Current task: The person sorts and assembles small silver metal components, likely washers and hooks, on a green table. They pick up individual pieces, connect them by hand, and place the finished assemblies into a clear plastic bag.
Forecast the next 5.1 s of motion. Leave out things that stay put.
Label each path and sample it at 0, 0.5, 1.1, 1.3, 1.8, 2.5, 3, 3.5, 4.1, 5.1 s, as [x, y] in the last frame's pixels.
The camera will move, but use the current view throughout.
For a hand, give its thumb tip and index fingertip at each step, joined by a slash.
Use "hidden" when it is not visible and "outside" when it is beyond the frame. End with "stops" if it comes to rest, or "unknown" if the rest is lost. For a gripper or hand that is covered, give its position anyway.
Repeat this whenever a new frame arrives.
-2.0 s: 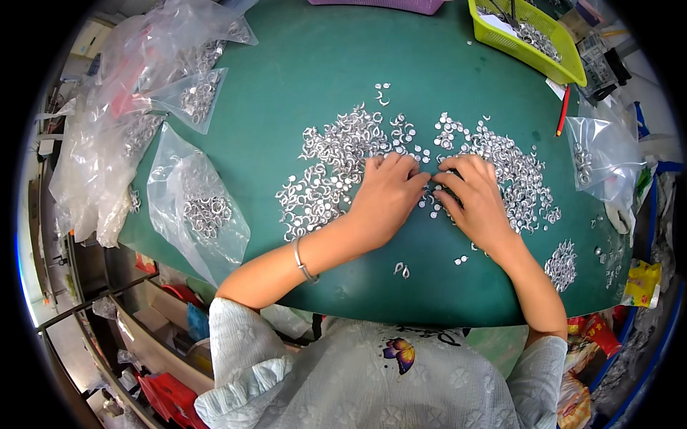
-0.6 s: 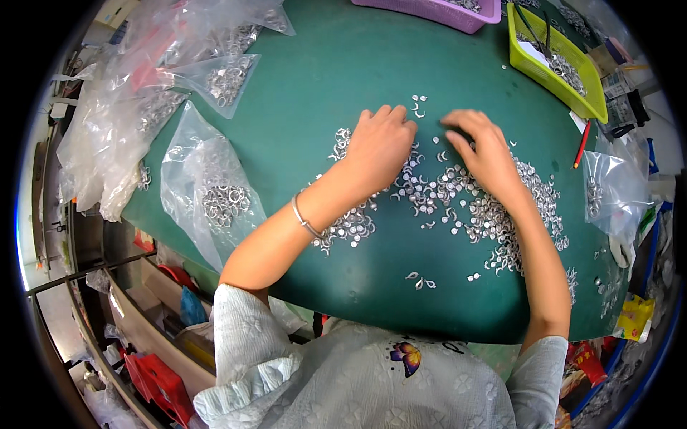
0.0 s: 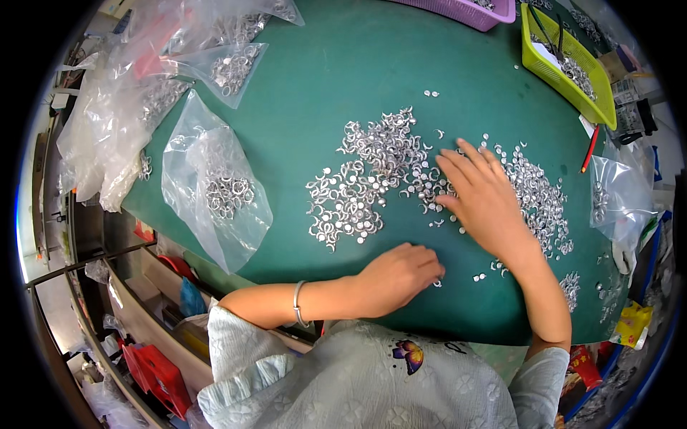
left hand: [430, 282]/[438, 275] [388, 176]/[401, 147] [367, 152]/[372, 141] [369, 148]/[369, 142] [370, 149]/[374, 138] [421, 259]/[435, 247] [401, 189]/[416, 173] [416, 166]/[423, 159] [404, 170]/[406, 163] [416, 286]/[431, 271]
right hand: [436, 203]/[434, 161] [447, 202]/[445, 178] [425, 143]/[424, 134] [427, 141]/[423, 132] [436, 260]/[429, 246] [433, 148]/[433, 141] [441, 273]/[439, 266] [448, 163]/[448, 156] [431, 185]/[430, 172] [405, 199]/[388, 169]

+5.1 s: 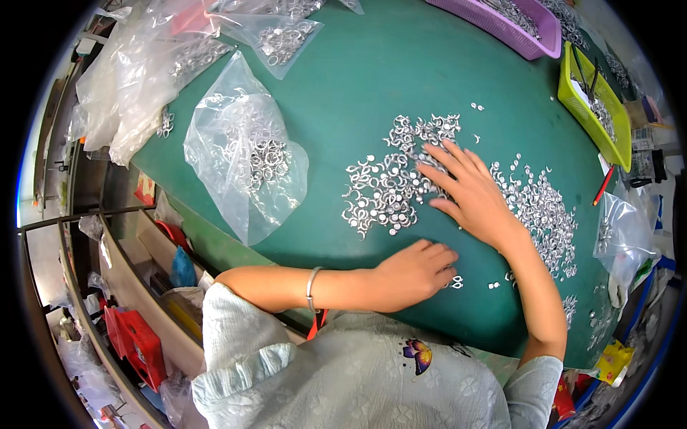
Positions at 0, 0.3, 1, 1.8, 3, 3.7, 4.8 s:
small silver metal piece: hidden hidden hidden hidden hidden [452, 199] [440, 228]
left hand: [434, 285]/[450, 272] [388, 175]/[402, 147] [411, 210]/[442, 186] [397, 156]/[408, 139] [415, 145]/[422, 134] [426, 160]/[428, 163] [433, 233]/[438, 218]
right hand: [435, 199]/[425, 168] [476, 193]/[480, 177] [462, 163]/[460, 143] [423, 159]/[433, 151] [421, 209]/[418, 195] [455, 207]/[455, 197] [440, 238]/[440, 221]

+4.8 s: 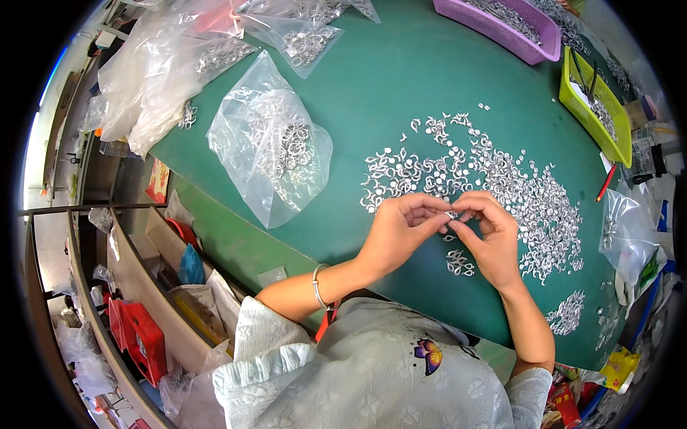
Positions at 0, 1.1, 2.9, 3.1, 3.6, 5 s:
small silver metal piece: [452, 214] [453, 221] [471, 215] hidden hidden hidden
left hand: [446, 219]/[450, 206] [447, 228]/[455, 212] [435, 226]/[437, 215] [425, 236]/[429, 225] [416, 228]/[419, 214] [400, 164]/[404, 148]
right hand: [453, 225]/[453, 207] [458, 224]/[460, 213] [477, 217]/[477, 206] [488, 197]/[487, 187] [454, 198]/[451, 189] [429, 175]/[427, 163]

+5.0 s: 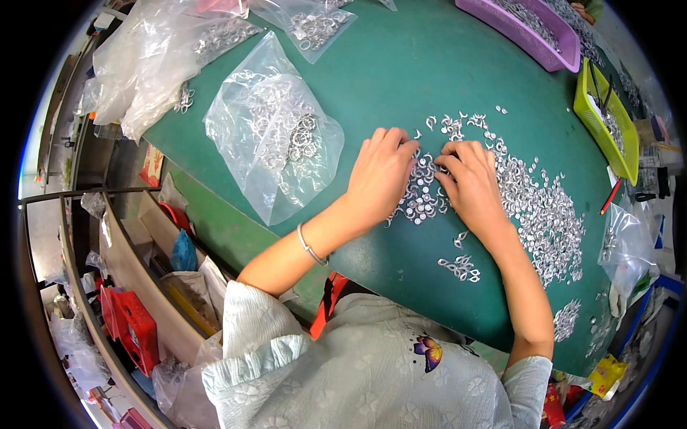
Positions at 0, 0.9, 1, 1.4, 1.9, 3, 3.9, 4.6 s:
left hand: [411, 162]/[417, 146] [438, 253]/[447, 243] [443, 270]/[452, 260] [394, 181]/[397, 162] [377, 164]/[381, 151] [408, 198]/[412, 184] [382, 179]/[382, 169] [427, 257]/[433, 250]
right hand: [440, 175]/[439, 163] [428, 178]/[425, 167] [428, 178]/[425, 167] [434, 177]/[433, 169] [457, 203]/[459, 198] [431, 134]/[431, 127] [423, 179]/[419, 172] [403, 162]/[398, 155]

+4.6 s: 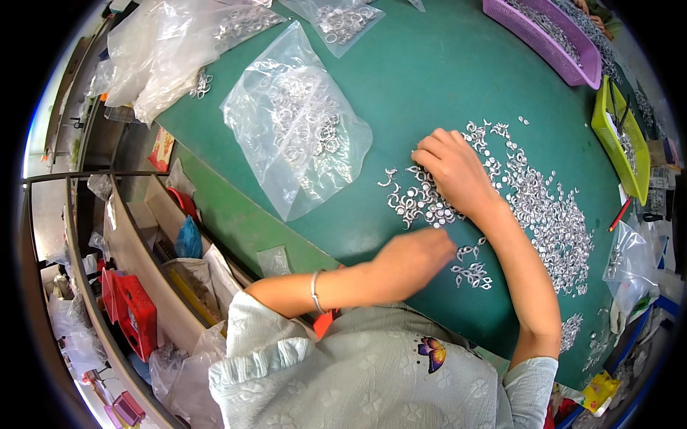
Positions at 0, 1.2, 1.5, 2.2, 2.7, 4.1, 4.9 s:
bunch of teardrop-shaped silver pieces: [472, 275] [473, 271] [475, 274] [453, 280] [420, 308] [502, 306] [509, 304]
left hand: [442, 262]/[449, 254] [449, 274]/[460, 266] [451, 273]/[478, 254] [426, 298]/[435, 310] [421, 285]/[442, 303] [517, 285]/[519, 296] [518, 280]/[524, 293]
right hand: [425, 165]/[420, 157] [493, 269]/[488, 256] [482, 278]/[482, 253] [438, 305]/[446, 263] [408, 349]/[409, 320] [529, 303]/[532, 301] [548, 293]/[551, 290]

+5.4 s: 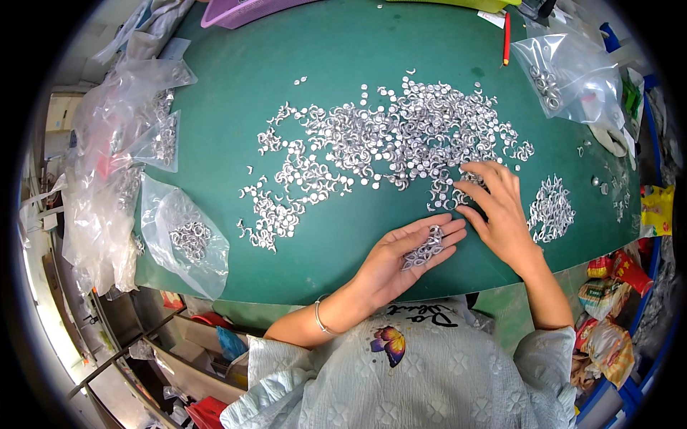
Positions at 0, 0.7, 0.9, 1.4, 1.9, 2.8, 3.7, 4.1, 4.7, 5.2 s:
bunch of teardrop-shaped silver pieces: [424, 248] [421, 259] [424, 256] [423, 253] [421, 248] [415, 259] [382, 239] [381, 240] [369, 249] [346, 245]
left hand: [425, 224]/[450, 218] [430, 240]/[448, 230] [432, 233]/[451, 224] [428, 229]/[449, 224] [424, 226]/[443, 216] [422, 230]/[442, 233] [373, 211]/[402, 200] [373, 212]/[403, 199] [369, 215]/[390, 214] [339, 213]/[356, 211]
right hand: [465, 204]/[463, 188] [471, 187]/[474, 179] [465, 195]/[468, 188] [463, 187]/[462, 179] [462, 190]/[462, 184] [455, 155]/[456, 141] [408, 140]/[407, 132] [406, 142]/[407, 139] [433, 120]/[445, 88] [394, 232]/[375, 202]

